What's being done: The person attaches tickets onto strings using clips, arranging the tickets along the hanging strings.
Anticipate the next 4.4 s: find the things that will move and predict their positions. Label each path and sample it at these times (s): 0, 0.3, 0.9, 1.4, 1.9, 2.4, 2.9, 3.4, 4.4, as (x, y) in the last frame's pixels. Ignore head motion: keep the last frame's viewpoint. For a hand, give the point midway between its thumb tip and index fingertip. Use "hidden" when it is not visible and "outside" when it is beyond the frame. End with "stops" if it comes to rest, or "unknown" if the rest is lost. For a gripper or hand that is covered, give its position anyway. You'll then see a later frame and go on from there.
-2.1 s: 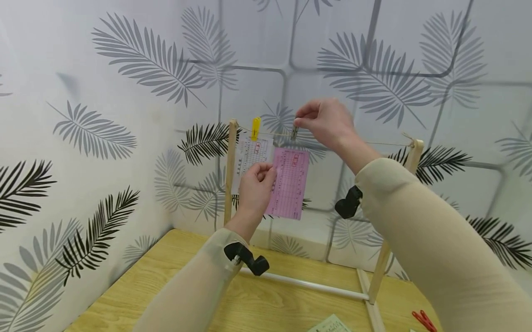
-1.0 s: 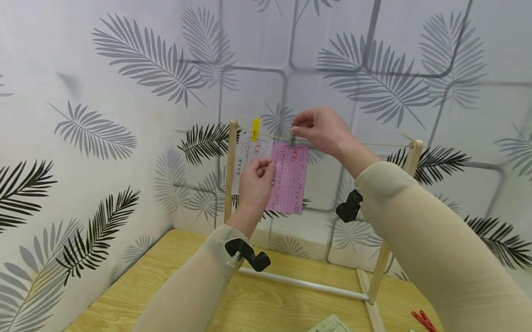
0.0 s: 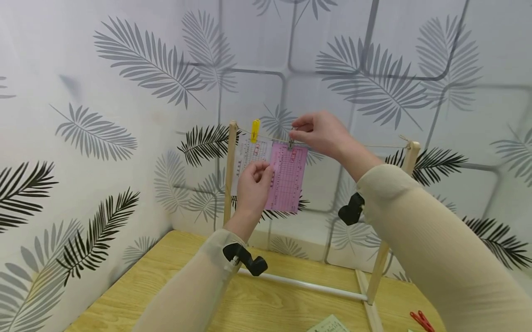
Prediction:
left hand: (273, 167) (271, 171) (268, 182) (266, 188) (263, 193) (269, 204) (278, 222) (290, 241) (312, 275)
right hand: (290, 134) (292, 134) (303, 136) (307, 152) (322, 180) (337, 208) (351, 237) (366, 265) (396, 298)

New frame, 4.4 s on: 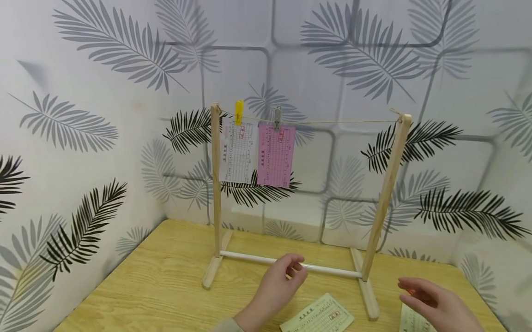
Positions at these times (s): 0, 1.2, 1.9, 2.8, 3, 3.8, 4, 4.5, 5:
left hand: (305, 258) (314, 281) (316, 290) (316, 297) (315, 297) (309, 295) (308, 299) stops
right hand: (388, 276) (415, 274) (414, 280) (411, 285) (410, 286) (414, 285) (410, 284) (406, 285) (406, 289)

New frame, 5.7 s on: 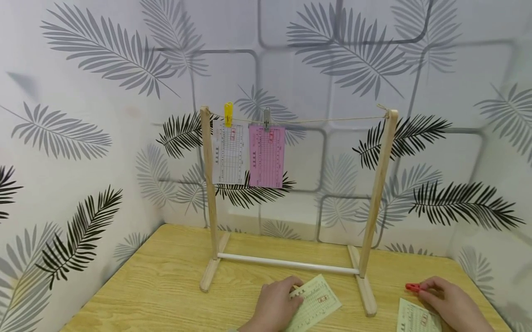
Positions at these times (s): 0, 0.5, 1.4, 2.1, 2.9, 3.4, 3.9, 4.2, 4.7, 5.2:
pale yellow ticket: (311, 304) (311, 293) (303, 270) (298, 249) (297, 219) (301, 204) (304, 195) (306, 190) (308, 181) (307, 174)
red clip: (414, 288) (418, 275) (412, 264) (407, 241) (389, 184) (368, 145) (350, 119) (340, 104) (318, 105) (310, 112)
left hand: (302, 282) (298, 270) (288, 253) (284, 237) (283, 210) (287, 197) (288, 187) (289, 183) (292, 176) (291, 170)
right hand: (404, 280) (410, 265) (407, 254) (402, 229) (385, 178) (365, 145) (347, 116) (335, 104) (315, 104) (306, 108)

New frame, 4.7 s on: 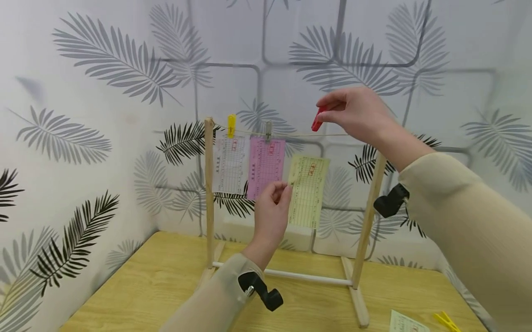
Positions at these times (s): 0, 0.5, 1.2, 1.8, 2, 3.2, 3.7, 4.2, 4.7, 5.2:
pale yellow ticket: (307, 192) (305, 185) (305, 178) (303, 175) (303, 175) (301, 174) (307, 175) stops
red clip: (318, 120) (310, 125) (311, 130) (309, 136) stops
left hand: (291, 186) (290, 181) (289, 175) (288, 173) (288, 172) (286, 174) (283, 179) (278, 183) (276, 189) (284, 205)
right hand: (315, 118) (307, 122) (307, 127) (305, 132) (304, 132) (303, 134) (310, 131) (322, 137) (339, 157) (362, 195)

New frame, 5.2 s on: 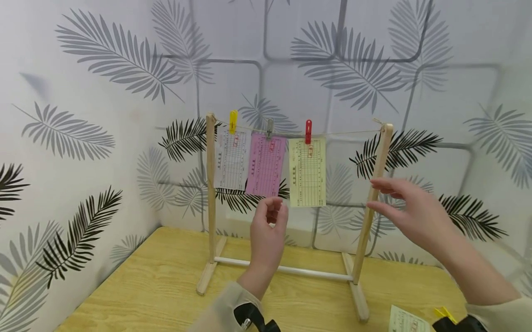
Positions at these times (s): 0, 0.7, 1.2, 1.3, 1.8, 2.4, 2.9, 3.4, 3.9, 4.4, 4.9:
left hand: (285, 201) (295, 219) (307, 229) (310, 231) (325, 243) (339, 256) (357, 273) (369, 287) (377, 300) (378, 304) (371, 310)
right hand: (362, 191) (373, 228) (384, 247) (387, 249) (402, 261) (422, 270) (429, 284) (435, 293) (438, 297) (438, 301) (436, 303)

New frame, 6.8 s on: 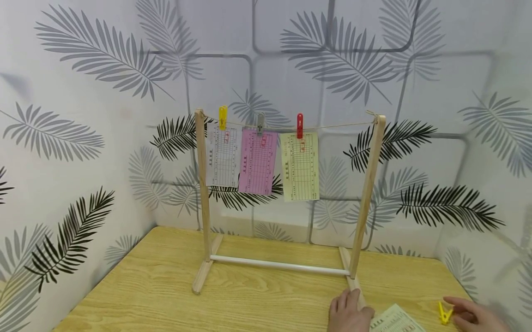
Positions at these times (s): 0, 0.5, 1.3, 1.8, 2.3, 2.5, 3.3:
pale yellow ticket: (396, 322) (398, 321) (389, 295) (375, 280) (377, 272) (372, 273) (365, 248)
yellow clip: (445, 314) (443, 316) (441, 310) (441, 308) (447, 302) (446, 300) (442, 283)
left hand: (373, 313) (372, 314) (364, 282) (359, 273) (358, 272) (358, 270) (344, 248)
right hand: (432, 298) (433, 305) (431, 304) (429, 301) (433, 291) (432, 290) (432, 269)

